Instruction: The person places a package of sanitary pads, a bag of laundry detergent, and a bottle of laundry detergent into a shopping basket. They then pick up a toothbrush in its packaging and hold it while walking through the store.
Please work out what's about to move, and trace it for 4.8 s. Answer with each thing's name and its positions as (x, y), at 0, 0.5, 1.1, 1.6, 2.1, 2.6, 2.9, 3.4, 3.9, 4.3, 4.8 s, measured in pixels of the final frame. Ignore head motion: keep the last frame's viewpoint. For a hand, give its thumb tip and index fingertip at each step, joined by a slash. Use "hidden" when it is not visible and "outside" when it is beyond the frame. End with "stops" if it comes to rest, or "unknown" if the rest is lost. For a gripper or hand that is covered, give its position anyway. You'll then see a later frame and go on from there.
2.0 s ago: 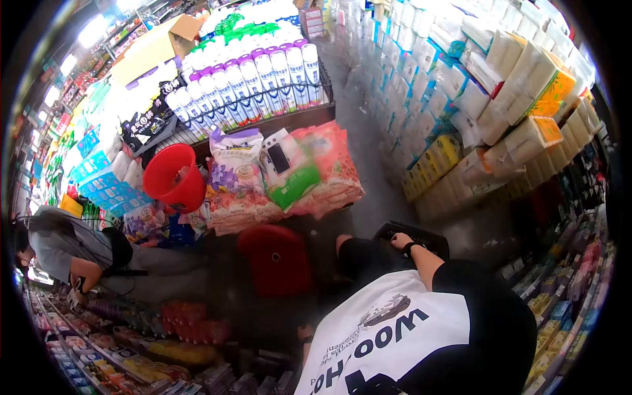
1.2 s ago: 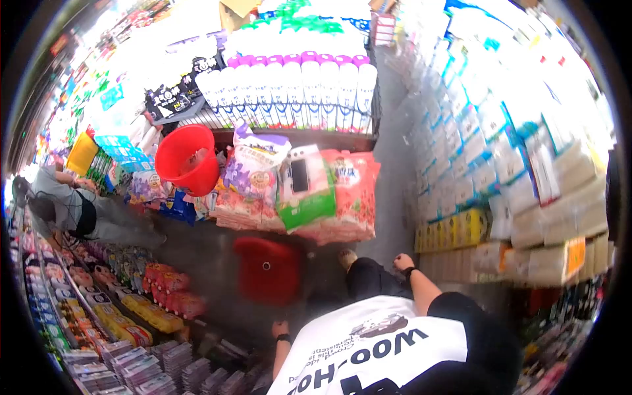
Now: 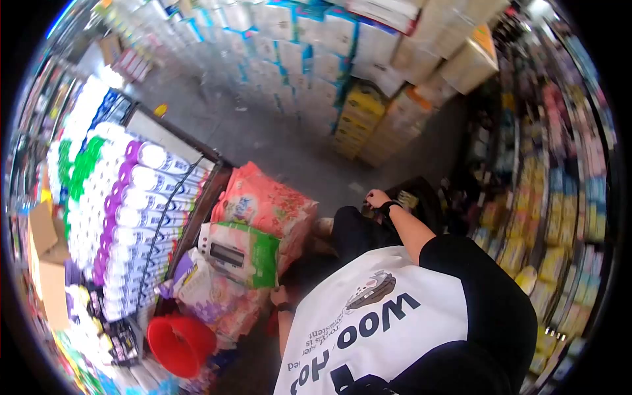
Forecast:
black shopping basket: (407, 207) (402, 214) (422, 207) (426, 211) (429, 210) (420, 224) (416, 225) stops
left hand: (282, 282)/(279, 285) (279, 288)/(277, 288) (287, 302)/(286, 303) (269, 274)/(267, 274) (306, 215)/(300, 216) (344, 151)/(341, 147) (365, 130)/(362, 128) (337, 130)/(334, 127) (362, 137)/(358, 134) (367, 144)/(362, 141) (451, 151)/(448, 152)
right hand: (367, 195)/(367, 196) (402, 234)/(401, 236) (390, 213)/(390, 213) (409, 205)/(408, 206) (435, 187)/(432, 191) (436, 213)/(433, 215) (410, 236)/(406, 238) (488, 204)/(490, 206) unknown

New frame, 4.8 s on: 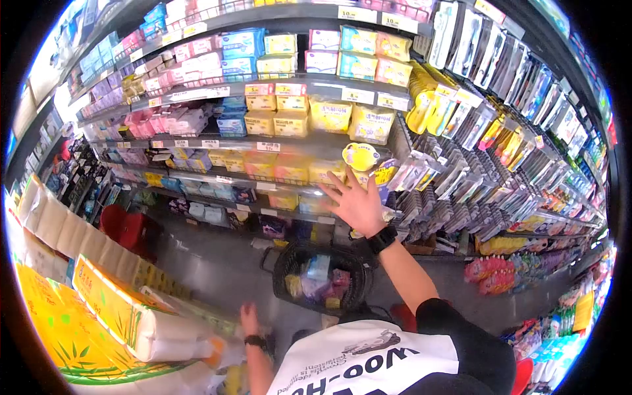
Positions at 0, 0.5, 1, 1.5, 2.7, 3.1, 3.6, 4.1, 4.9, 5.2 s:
yellow sanitary pad pack: (325, 171) (325, 171) (325, 171) (325, 171) (330, 178) (324, 218) (319, 273) (313, 286) stops
left hand: (251, 302)/(249, 299) (258, 263)/(260, 254) (250, 272)/(250, 265) (261, 271)/(240, 263) (317, 178)/(311, 163) (307, 222)/(302, 205) (305, 245)/(295, 242) (301, 200)/(328, 201) (273, 206)/(300, 204) (313, 219)/(336, 221)
right hand: (373, 172)/(344, 163) (390, 194)/(367, 189) (399, 226)/(388, 222) (357, 225)/(358, 213) (329, 179)/(337, 177) (332, 218)/(339, 207) (347, 255)/(352, 247) (415, 241)/(394, 222) (398, 275)/(378, 246) (429, 303)/(418, 274)

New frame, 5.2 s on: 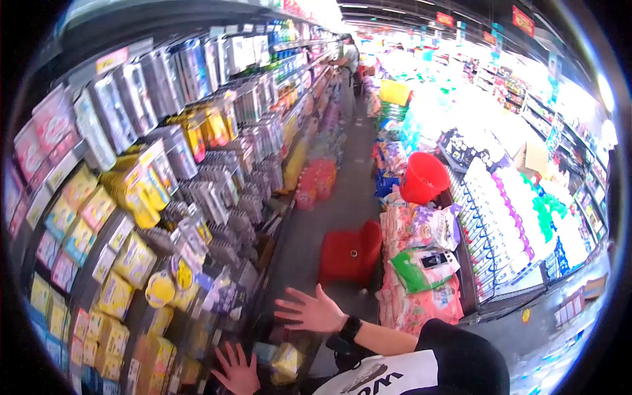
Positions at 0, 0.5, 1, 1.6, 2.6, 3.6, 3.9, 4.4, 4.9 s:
left hand: (212, 370)/(216, 348) (272, 282)/(275, 267) (274, 270)/(274, 256) (242, 270)/(241, 255) outside unknown
right hand: (320, 282)/(287, 288) (373, 216)/(353, 216) (355, 207)/(340, 208) (307, 196)/(292, 200) (191, 315)/(185, 331) unknown

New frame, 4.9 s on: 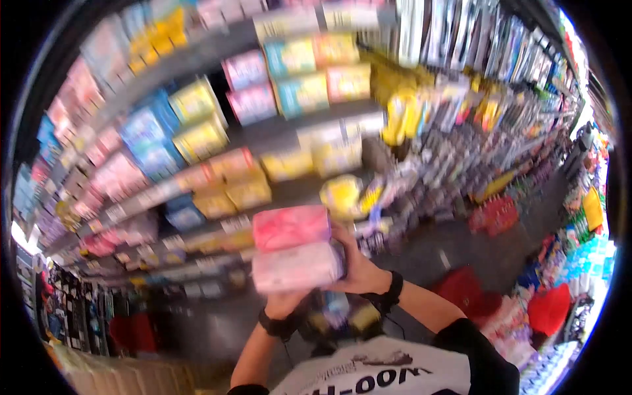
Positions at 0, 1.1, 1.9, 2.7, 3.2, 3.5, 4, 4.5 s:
pink sanitary pad packs: (294, 249) (330, 314) stops
left hand: (309, 283)/(296, 258) (306, 343)/(299, 347) (252, 342)/(249, 342) (148, 304)/(148, 303) (141, 316)/(141, 315) (126, 315)/(126, 314) (99, 313)/(100, 311) (79, 286)/(80, 285)
right hand: (322, 286)/(329, 227) (366, 313)/(368, 316) (301, 301)/(299, 300) (166, 294)/(167, 295) (153, 302)/(153, 302) (137, 302)/(137, 300) (104, 292)/(102, 287) (81, 272)/(79, 261)

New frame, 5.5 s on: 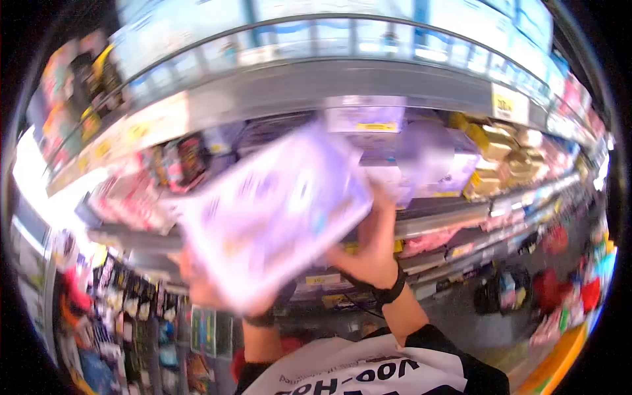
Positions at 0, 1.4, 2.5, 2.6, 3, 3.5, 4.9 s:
purple sanitary pad pack: (276, 212) (486, 309) (519, 278) stops
light blue sanitary pad pack: hidden hidden hidden hidden (529, 16) (529, 16) (518, 5)
left hand: (257, 258)/(198, 252) (522, 290)/(520, 279) (532, 241)/(527, 242) (530, 244)/(524, 245) (523, 247)/(516, 248) (531, 222)/(526, 216) (544, 32)/outside
right hand: (321, 242)/(352, 189) (523, 304)/(525, 309) (534, 250)/(531, 251) (530, 250)/(526, 250) (535, 244)/(531, 245) (548, 220)/(545, 216) (538, 25)/(519, 6)

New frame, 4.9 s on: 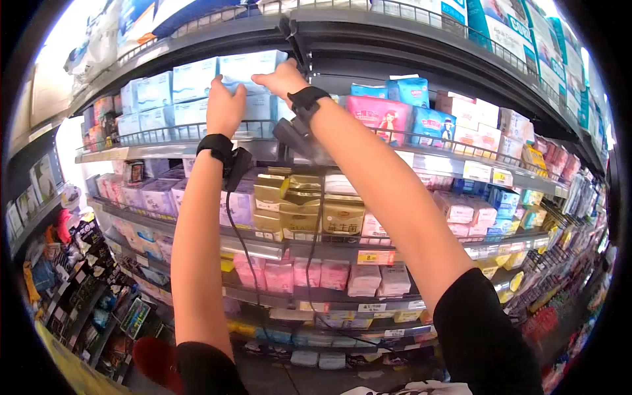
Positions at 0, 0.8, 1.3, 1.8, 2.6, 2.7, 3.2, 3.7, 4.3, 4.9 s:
light blue sanitary pad pack: (249, 71) (368, 352) (435, 381) (454, 376) (454, 376) (454, 376) hidden hidden hidden hidden
left hand: (242, 82)/(220, 74) (352, 356)/(358, 349) (463, 368)/(448, 364) (466, 366)/(456, 366) (336, 373)/(337, 377) (310, 375)/(312, 377) (228, 381)/(231, 381) (179, 343)/(181, 345) (131, 296)/(133, 297) (130, 281)/(132, 281)
right hand: (252, 76)/(289, 62) (406, 349)/(411, 339) (467, 374)/(460, 381) (475, 385)/(469, 394) (397, 360)/(393, 363) (368, 361)/(364, 364) (249, 359)/(248, 361) (182, 318)/(181, 314) (141, 290)/(145, 282) (132, 271)/(134, 261)

